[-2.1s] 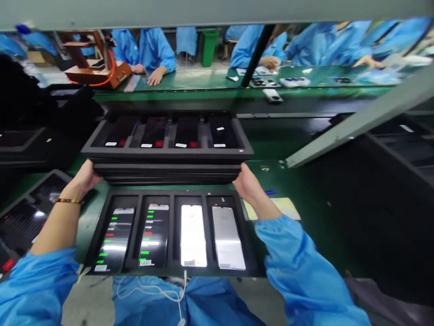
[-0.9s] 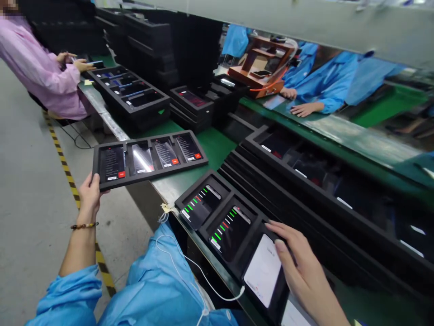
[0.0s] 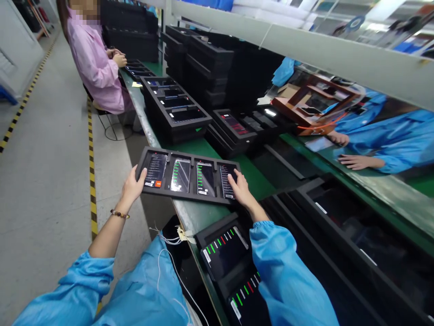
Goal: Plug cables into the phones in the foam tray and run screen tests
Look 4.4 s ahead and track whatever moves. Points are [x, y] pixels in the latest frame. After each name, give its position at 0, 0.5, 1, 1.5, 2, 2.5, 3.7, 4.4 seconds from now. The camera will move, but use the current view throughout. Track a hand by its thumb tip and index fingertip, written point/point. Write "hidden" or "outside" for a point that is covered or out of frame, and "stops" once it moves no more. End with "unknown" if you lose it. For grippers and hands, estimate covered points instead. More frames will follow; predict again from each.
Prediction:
bunch of white charging cables: [171, 239] [171, 239] [170, 241] [147, 226] [116, 231] [103, 232] [134, 251] [146, 251]
left hand: [145, 170]/[140, 166] [143, 170]/[138, 163] [163, 224]/[164, 234] [131, 204]/[133, 207] [93, 205]/[97, 208] [77, 203]/[84, 198] [126, 197]/[131, 202] [151, 202]/[151, 206]
right hand: [228, 176]/[231, 170] [233, 173]/[234, 170] [228, 175]/[232, 171] [218, 180]/[215, 174] [179, 170]/[179, 164] [171, 159]/[173, 155] [158, 178]/[155, 172] [207, 175]/[213, 170]

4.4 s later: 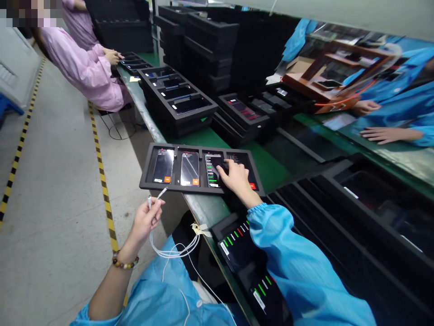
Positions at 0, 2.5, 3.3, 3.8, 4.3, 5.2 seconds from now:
smartphone with white label: [190, 169] [190, 169] [190, 169] [190, 169] [187, 172] [185, 179]
bunch of white charging cables: [163, 252] [204, 250] [185, 245] [177, 244] [178, 247] [185, 244]
left hand: [162, 201]/[163, 205] [214, 190]/[216, 194] [181, 187]/[186, 197] [172, 206]/[171, 204] [177, 216]/[180, 212] [187, 200]/[187, 197]
right hand: [217, 167]/[222, 162] [216, 165]/[229, 153] [215, 167]/[223, 155] [210, 166]/[216, 156] [177, 167]/[189, 156] [182, 146]/[195, 158]

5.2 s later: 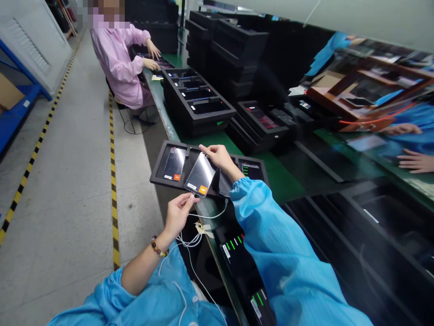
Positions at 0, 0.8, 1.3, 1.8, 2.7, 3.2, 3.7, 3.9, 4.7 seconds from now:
smartphone with white label: [174, 164] [174, 164] [174, 164] [174, 164] [173, 169] [171, 169] [171, 170] [170, 171] [169, 173]
smartphone with white label: [201, 174] [199, 171] [195, 171] [187, 179] stops
bunch of white charging cables: [191, 235] [188, 229] [187, 229] [178, 230] [172, 233] [177, 233] stops
left hand: [196, 197]/[195, 195] [185, 220]/[182, 210] [183, 204]/[183, 203] [135, 200]/[140, 201] [146, 187]/[158, 186] [164, 189]/[167, 187] [164, 189]/[167, 187] [165, 190]/[169, 191] [167, 189]/[170, 200]
right hand: [198, 144]/[208, 158] [204, 148]/[208, 159] [203, 154]/[205, 158] [172, 154]/[176, 153] [166, 141]/[171, 150] [165, 140]/[170, 153] [167, 141]/[171, 153] [166, 142]/[171, 153] [161, 141]/[167, 153]

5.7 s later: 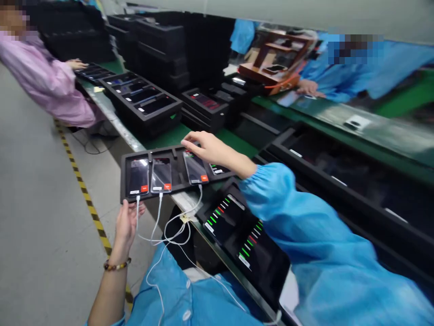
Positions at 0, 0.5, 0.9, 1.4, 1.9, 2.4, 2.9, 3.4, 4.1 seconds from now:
black foam tray with four phones: [176, 170] [174, 165] [188, 162] stops
smartphone with white label: [138, 176] [140, 163] [150, 162] stops
smartphone with white label: [161, 174] [161, 165] [169, 162] stops
smartphone with white label: [195, 168] [196, 161] [207, 161] stops
white earphone cable: [214, 281] [214, 281] [214, 281] [214, 281] outside outside outside outside outside
left hand: [126, 196]/[134, 204] [122, 174]/[116, 184] unknown
right hand: [181, 144]/[181, 148] outside outside/[338, 309] outside outside/[319, 300] [284, 283]/[273, 254] [298, 293]/[289, 269] [345, 321]/[332, 294] outside

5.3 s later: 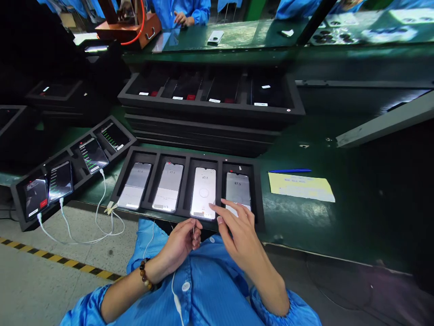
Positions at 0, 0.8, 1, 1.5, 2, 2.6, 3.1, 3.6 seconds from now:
white earphone cable: [193, 235] [189, 239] [208, 240] [216, 238] [227, 250] [201, 239] [207, 242] [207, 242]
left hand: [200, 220]/[200, 229] [205, 222]/[199, 239] [231, 233]/[227, 247] [237, 231]/[234, 241] [239, 227]/[244, 239] [239, 229]/[244, 241] [115, 153]/[113, 151] [107, 151]/[106, 150]
right hand: [220, 220]/[207, 202] [258, 191]/[246, 182] [249, 172]/[238, 169] [248, 172]/[237, 171] [247, 174]/[237, 175] [248, 176]/[240, 178] [249, 175]/[241, 176] [248, 174]/[243, 176]

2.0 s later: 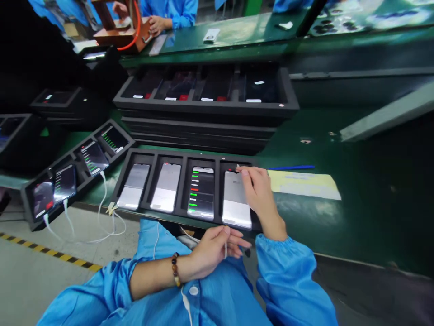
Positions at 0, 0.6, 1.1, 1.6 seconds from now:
white earphone cable: [225, 249] [200, 238] [207, 241] [207, 241]
left hand: [233, 226]/[241, 238] [234, 227]/[242, 240] [113, 155]/[112, 154] [106, 154]/[107, 153]

